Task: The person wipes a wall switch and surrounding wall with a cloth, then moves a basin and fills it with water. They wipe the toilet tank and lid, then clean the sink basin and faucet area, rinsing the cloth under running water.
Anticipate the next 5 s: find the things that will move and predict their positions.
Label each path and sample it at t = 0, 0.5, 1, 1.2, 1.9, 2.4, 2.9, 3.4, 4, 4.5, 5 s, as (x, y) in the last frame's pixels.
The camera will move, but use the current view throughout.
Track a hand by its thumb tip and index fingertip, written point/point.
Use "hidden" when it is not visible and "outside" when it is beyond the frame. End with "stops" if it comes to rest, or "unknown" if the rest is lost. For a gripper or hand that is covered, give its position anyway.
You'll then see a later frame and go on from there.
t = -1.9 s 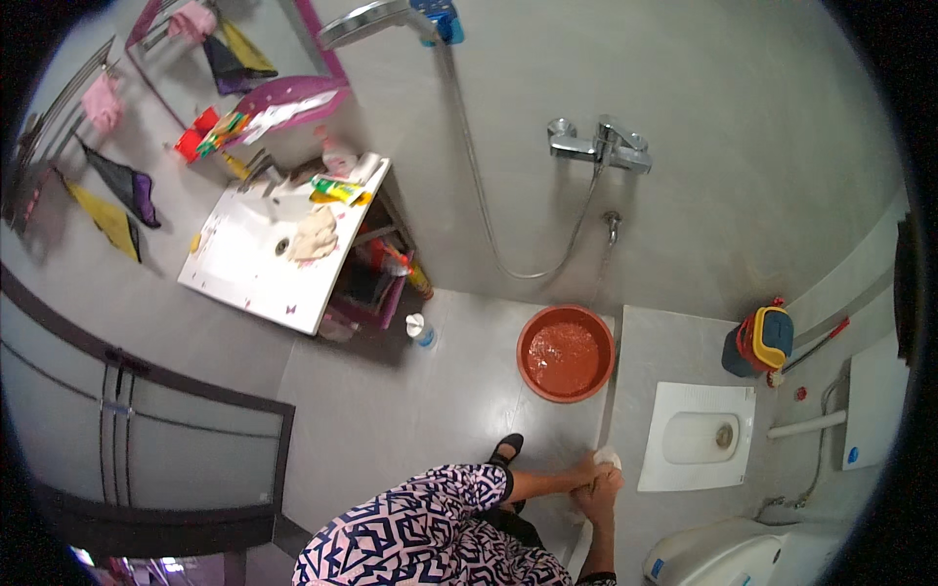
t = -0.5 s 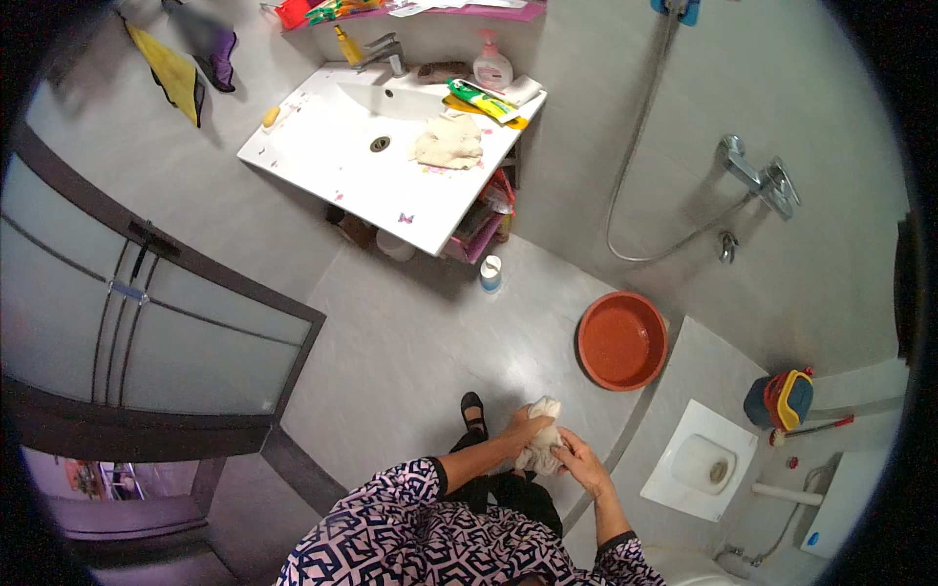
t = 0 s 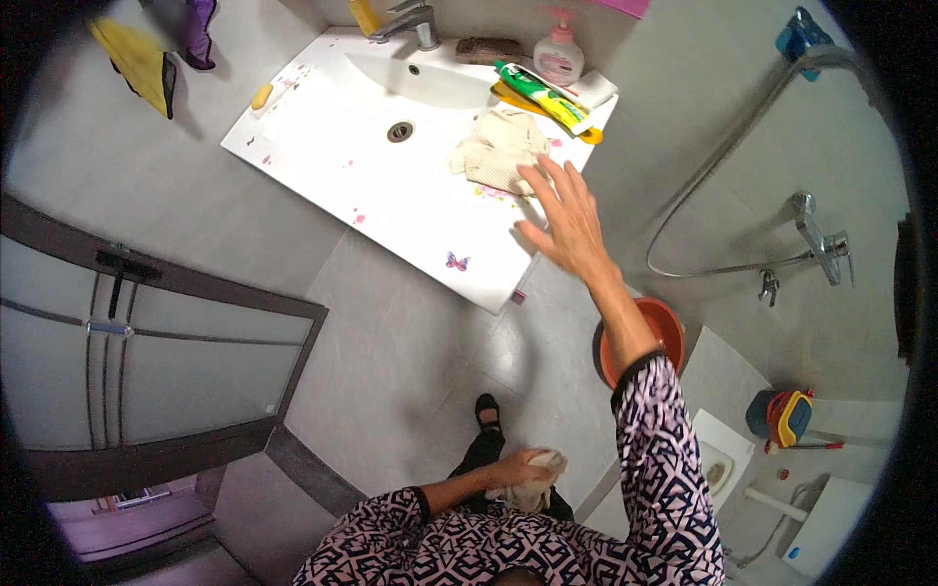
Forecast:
grayish-white towel rag: (538, 478) (507, 418) (507, 264) (512, 260) (496, 241) (488, 231) stops
small cream cloth: (498, 149) (480, 197) (479, 153) (475, 144) (452, 153) (416, 183) (379, 175) (374, 168) (366, 163) (370, 117) (448, 139)
left hand: (551, 476)/(554, 458) (508, 427)/(514, 400) (516, 285)/(518, 267) (518, 262)/(516, 236) (518, 280)/(514, 233) (355, 198)/(337, 177) (342, 174)/(333, 166) (340, 180)/(335, 177) stops
right hand: (524, 230)/(526, 178) (497, 247)/(482, 218) (493, 196)/(479, 172) (490, 188)/(475, 163) (463, 179)/(459, 174) (428, 209)/(426, 196) (383, 207)/(382, 186) (383, 194)/(376, 177) (374, 192)/(369, 170) (374, 139)/(370, 120) (455, 167)/(455, 149)

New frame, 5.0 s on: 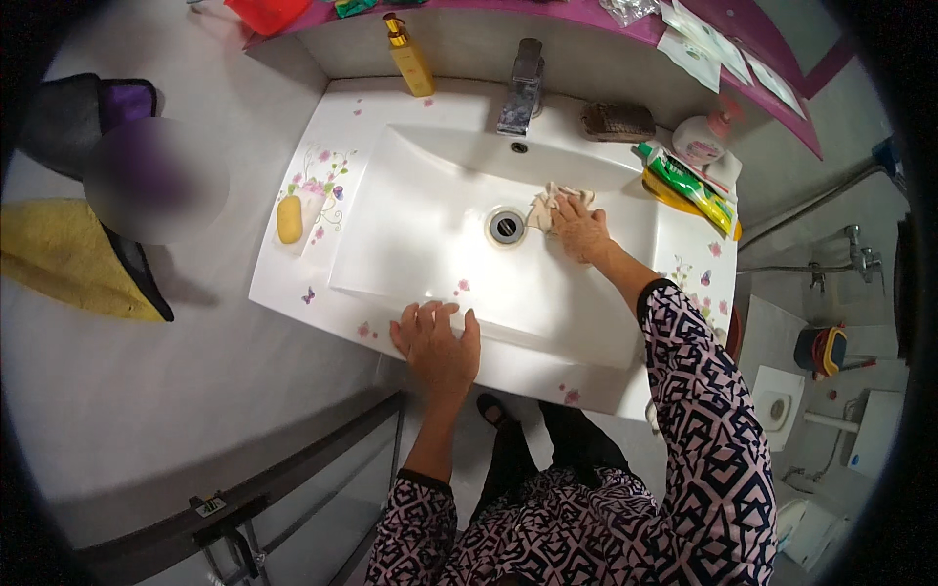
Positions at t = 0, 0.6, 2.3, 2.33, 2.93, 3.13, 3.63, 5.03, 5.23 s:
small cream cloth: (560, 208) (467, 257) (294, 284) (302, 286) (535, 343) (588, 356) (432, 330) (362, 135) (379, 116)
white soap dish with yellow soap: (292, 220) (292, 220) (292, 220) (292, 220) (292, 220) (292, 220) (292, 220) (298, 213) (279, 236)
left hand: (468, 318)/(454, 310) (402, 294)/(376, 279) (326, 355)/(323, 348) (327, 355)/(325, 349) (416, 322)/(413, 320) (425, 311)/(421, 307) (369, 301)/(371, 289) (330, 231)/(290, 207) (315, 251)/(273, 229)
right hand: (568, 238)/(555, 211) (473, 287)/(454, 256) (298, 314)/(286, 299) (304, 319)/(292, 303) (537, 383)/(530, 353) (582, 397)/(583, 366) (450, 352)/(435, 321) (364, 146)/(355, 134) (372, 113)/(367, 100)

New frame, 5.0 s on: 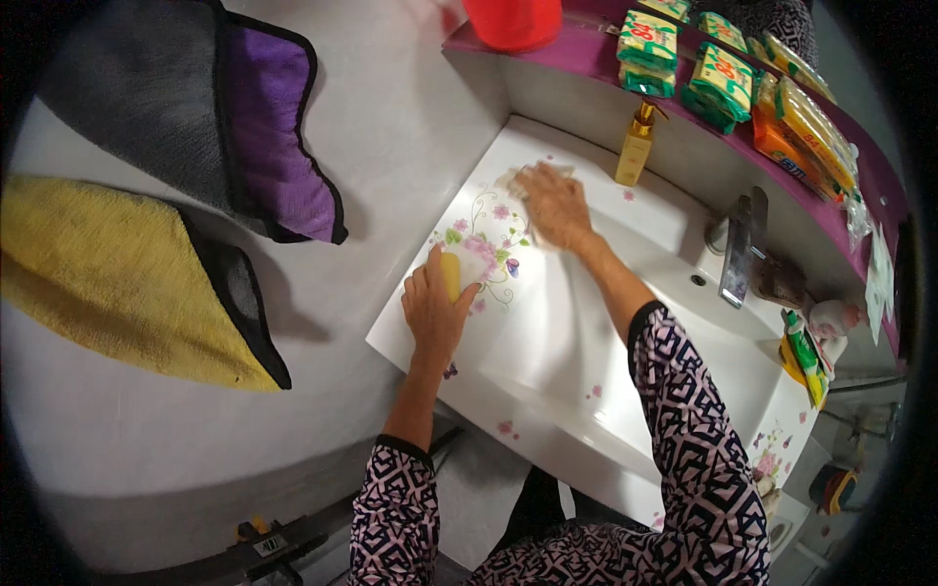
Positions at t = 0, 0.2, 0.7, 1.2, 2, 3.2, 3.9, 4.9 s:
small cream cloth: (529, 182) (548, 160) (482, 197) (490, 175) (471, 210) (589, 193) hidden (602, 310)
white soap dish with yellow soap: (451, 274) (423, 295) (396, 313) (395, 320) (370, 346) (434, 275) (430, 286) (430, 286)
yellow pump bottle: (635, 149) (635, 149) (635, 149) (635, 149) (635, 149) (635, 149) (629, 134) (597, 352)
left hand: (475, 290)/(434, 250) (453, 307)/(409, 272) (422, 319)/(376, 299) (419, 323)/(379, 303) (395, 346)/(354, 329) (454, 283)/(413, 250) (643, 163)/(611, 138) (577, 337)/(583, 318)
right hand: (531, 197)/(520, 176) (542, 155)/(537, 135) (465, 231)/(454, 203) (494, 203)/(473, 182) (460, 235)/(461, 210) (585, 228)/(582, 207) (634, 225)/(654, 191) (610, 266)/(593, 281)

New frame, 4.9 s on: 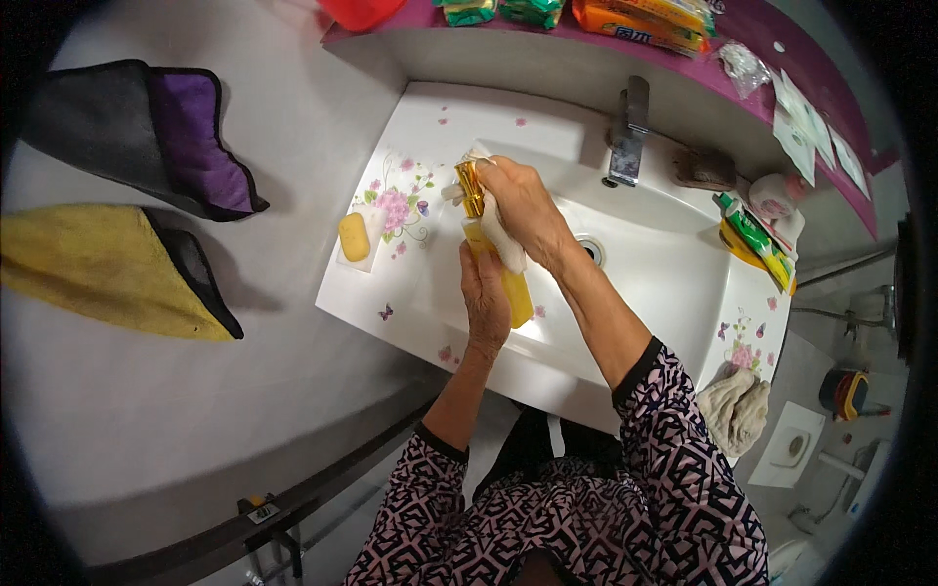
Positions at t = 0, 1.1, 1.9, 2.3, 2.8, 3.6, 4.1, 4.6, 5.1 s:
small cream cloth: (495, 217) (587, 321) (564, 316) (573, 264) (542, 370) (536, 364) (545, 362) (535, 384) (512, 331)
yellow pump bottle: (495, 252) (576, 364) (550, 327) (561, 347) (505, 292) (500, 297) (486, 332) (470, 344) (471, 355)
left hand: (481, 248)/(490, 234) (537, 337)/(591, 382) (529, 339)/(542, 304) (550, 348)/(566, 336) (490, 305)/(509, 284) (476, 306)/(496, 284) (449, 315)/(476, 289) (422, 330)/(467, 301) (474, 350)/(460, 307)
right hand: (487, 173)/(484, 194) (615, 300)/(561, 284) (543, 355)/(544, 304) (579, 261)/(561, 230) (545, 375)/(555, 326) (520, 368)/(538, 315) (536, 367)/(543, 326) (521, 367)/(509, 342) (505, 340)/(508, 314)

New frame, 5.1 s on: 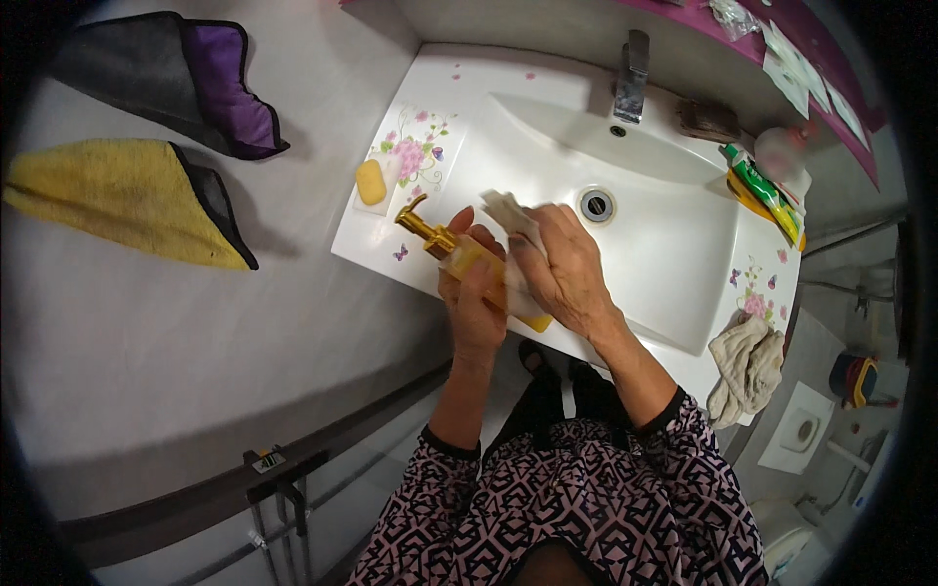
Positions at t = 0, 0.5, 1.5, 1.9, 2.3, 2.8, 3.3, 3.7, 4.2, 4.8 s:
small cream cloth: (517, 242) (522, 294) (518, 335) (500, 286) (473, 308) (476, 307) (482, 304) (587, 334) (708, 212) (662, 214)
yellow pump bottle: (476, 270) (460, 264) (451, 263) (435, 221) (402, 122) (378, 110) stops
left hand: (480, 264)/(466, 224) (472, 258)/(451, 211) (438, 249)/(430, 215) (433, 203)/(402, 189) (412, 112)/(391, 104) (384, 103)/(359, 93) (381, 116)/(333, 104) (479, 204)/(466, 189) (549, 282)/(541, 270) (555, 279)/(547, 272)
right hand: (511, 248)/(514, 227) (514, 292)/(509, 272) (523, 297)/(505, 304) (501, 328)/(503, 298) (511, 334)/(486, 315) (506, 336)/(486, 318) (507, 341)/(486, 321) (604, 362)/(602, 333) (698, 252)/(700, 239) (675, 246)/(668, 232)

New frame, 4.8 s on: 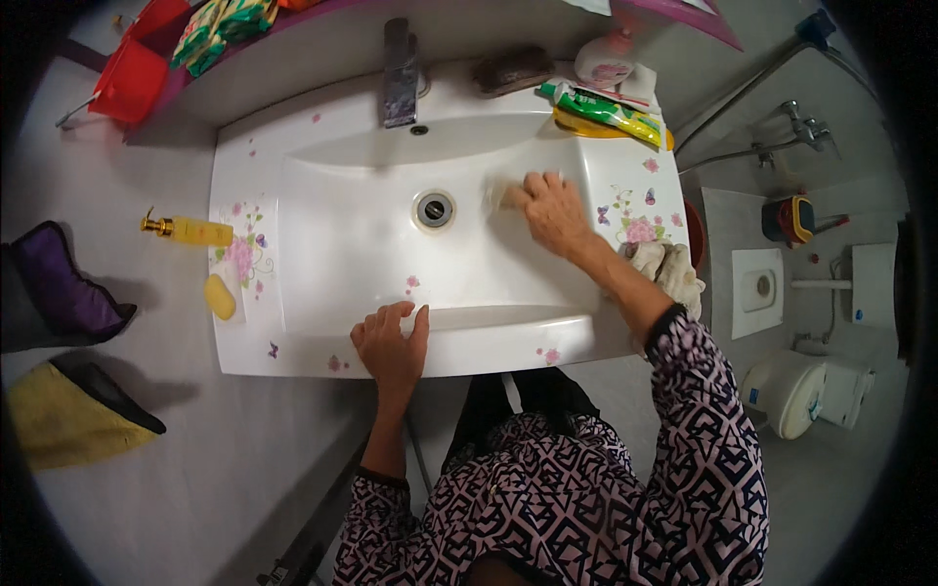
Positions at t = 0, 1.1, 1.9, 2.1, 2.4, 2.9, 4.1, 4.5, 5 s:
small cream cloth: (504, 193) (378, 221) (397, 313) (423, 316) (389, 319) (391, 318) (380, 326) (381, 323) (339, 338)
left hand: (422, 314)/(411, 312) (411, 316)/(395, 312) (425, 310)/(371, 283) (436, 313)/(400, 283) (396, 317)/(373, 305) (398, 317)/(375, 304) (385, 331)/(362, 322) (380, 329)/(359, 317) (332, 341)/(313, 337)
right hand: (531, 219)/(518, 208) (384, 220)/(376, 201) (399, 320)/(381, 315) (412, 295)/(403, 297) (421, 89)/(415, 108) (398, 60)/(396, 70) (454, 256)/(434, 230) (459, 270)/(442, 246) (464, 266)/(445, 246)

